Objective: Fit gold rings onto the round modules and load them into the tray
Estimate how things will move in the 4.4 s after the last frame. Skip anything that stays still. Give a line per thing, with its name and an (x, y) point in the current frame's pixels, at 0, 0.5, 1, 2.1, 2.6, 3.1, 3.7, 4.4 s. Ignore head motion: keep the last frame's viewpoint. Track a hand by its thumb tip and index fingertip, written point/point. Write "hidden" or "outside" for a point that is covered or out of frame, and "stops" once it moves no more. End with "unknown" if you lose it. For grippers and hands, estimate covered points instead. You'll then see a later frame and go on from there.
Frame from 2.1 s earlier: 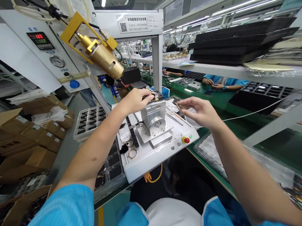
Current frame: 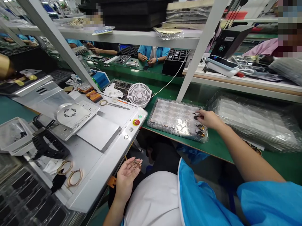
gold watch ring: (136, 164) (137, 172) (121, 174) (139, 175) (137, 172) (127, 172) (128, 173) (123, 171)
round black module: (197, 116) (134, 149) (123, 156) (131, 152) (134, 155) (127, 169) (129, 170) (123, 170)
left hand: (138, 166)/(135, 158) (142, 184)/(134, 154) (120, 182)/(123, 158) (147, 184)/(132, 159) (142, 181)/(130, 159) (134, 181)/(122, 165) (135, 181)/(121, 167) (129, 177)/(118, 166)
right hand: (192, 118)/(194, 115) (134, 152)/(128, 149) (122, 142)/(125, 142) (128, 155)/(132, 152) (130, 157)/(137, 156) (124, 177)/(132, 165) (125, 176)/(131, 164) (115, 179)/(128, 167)

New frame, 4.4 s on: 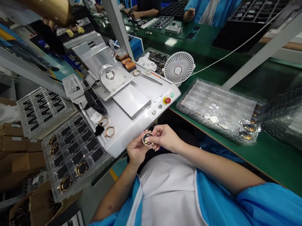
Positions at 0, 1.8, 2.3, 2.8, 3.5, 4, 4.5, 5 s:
gold watch ring: hidden (99, 41) (99, 41) (99, 41) (85, 29) (169, 74) (173, 107) (170, 112)
gold watch ring: (52, 140) (52, 140) (55, 142) (64, 129) (61, 37) (91, 37) stops
left hand: (151, 146)/(143, 133) (137, 142)/(133, 133) (62, 139)/(60, 139) (65, 139)/(65, 138) (62, 39)/(64, 53) (89, 38)/(90, 50) (104, 61)/(98, 46) (153, 143)/(152, 138)

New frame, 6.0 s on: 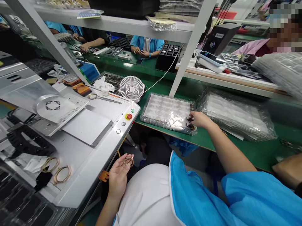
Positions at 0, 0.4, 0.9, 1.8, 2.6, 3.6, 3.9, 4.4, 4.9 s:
gold watch ring: (129, 161) (135, 165) (119, 172) (117, 173) (132, 166) (120, 167) (120, 167) (119, 168) (107, 167)
round black module: (191, 118) (162, 130) (120, 149) (103, 154) (123, 145) (120, 165) (121, 165) (118, 167) (106, 166)
left hand: (128, 164)/(126, 155) (135, 169)/(135, 154) (116, 183)/(117, 153) (122, 183)/(107, 156) (136, 174)/(129, 155) (125, 176)/(113, 162) (126, 175)/(111, 163) (125, 174)/(112, 164) (112, 170)/(98, 158)
right hand: (192, 121)/(189, 117) (163, 130)/(164, 132) (120, 149)/(117, 144) (109, 126)/(115, 123) (117, 154)/(122, 150) (119, 171)/(124, 158) (119, 172)/(124, 160) (111, 175)/(124, 166) (103, 121)/(114, 123)

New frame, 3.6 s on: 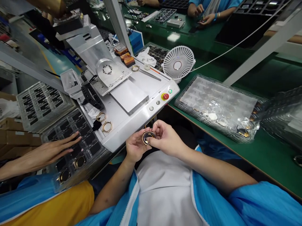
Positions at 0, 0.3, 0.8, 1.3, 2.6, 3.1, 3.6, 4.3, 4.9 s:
gold watch ring: (148, 138) (148, 138) (147, 138) (137, 133) (200, 124) hidden hidden hidden hidden
gold watch ring: hidden hidden hidden hidden (28, 26) (28, 26) (28, 26) (63, 18) (174, 64)
gold watch ring: (79, 161) (79, 161) (79, 161) (79, 161) (79, 161) (79, 161) (78, 166) (32, 31) (82, 28)
round black module: (150, 136) (150, 137) (147, 138) (137, 132) (199, 123) hidden hidden hidden hidden
left hand: (151, 147)/(143, 131) (151, 146)/(142, 132) (151, 146)/(142, 133) (141, 138)/(132, 123) (156, 143)/(149, 129) (119, 148)/(116, 140) (83, 164)/(86, 164) (31, 36)/(49, 46) (105, 59)/(93, 35)
right hand: (148, 141)/(154, 132) (148, 141)/(154, 133) (142, 141)/(152, 138) (141, 92)/(150, 96) (187, 125)/(193, 127) unknown

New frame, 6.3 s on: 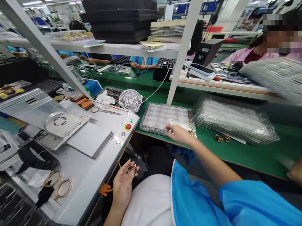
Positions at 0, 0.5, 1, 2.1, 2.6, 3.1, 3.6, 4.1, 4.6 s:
gold watch ring: (132, 169) (131, 171) (126, 184) (102, 205) (95, 205) (113, 197) (124, 190) (122, 188) (110, 183)
round black module: hidden (190, 131) (138, 158) (110, 170) (99, 172) (101, 169) (115, 162) (119, 161) (114, 178)
left hand: (132, 171)/(129, 161) (131, 172)/(129, 164) (121, 196)/(133, 162) (104, 218)/(107, 171) (99, 214)/(103, 174) (128, 197)/(102, 173) (137, 194)/(118, 169) (131, 190)/(121, 168) (118, 190)/(108, 176)
right hand: (166, 137)/(163, 132) (191, 135)/(190, 132) (142, 156)/(142, 162) (115, 166)/(112, 171) (105, 148)/(112, 147) (105, 158)/(115, 154) (112, 165)/(118, 162) (112, 166)/(121, 164) (108, 184)/(121, 173)

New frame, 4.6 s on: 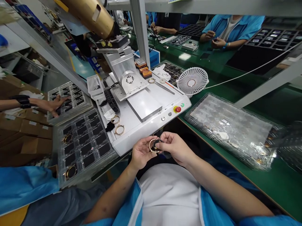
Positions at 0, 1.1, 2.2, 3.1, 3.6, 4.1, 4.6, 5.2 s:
gold watch ring: (154, 146) (156, 148) (150, 139) (268, 153) hidden hidden hidden hidden
gold watch ring: hidden hidden (123, 50) (123, 50) (123, 50) (123, 50) (123, 50) (135, 19)
gold watch ring: (67, 138) (67, 138) (67, 138) (67, 138) (67, 138) (66, 138) (81, 121) (125, 45)
round black module: (158, 144) (156, 148) (150, 139) (267, 152) hidden hidden hidden hidden
left hand: (156, 155)/(151, 139) (158, 157)/(151, 143) (154, 146)/(139, 128) (165, 151)/(165, 142) (126, 148)/(127, 142) (75, 136)/(71, 140) (82, 127)/(82, 131) (124, 48)/(118, 60)
right hand: (154, 146)/(162, 144) (152, 151)/(160, 145) (150, 136)/(159, 136) (249, 143)/(252, 148) unknown

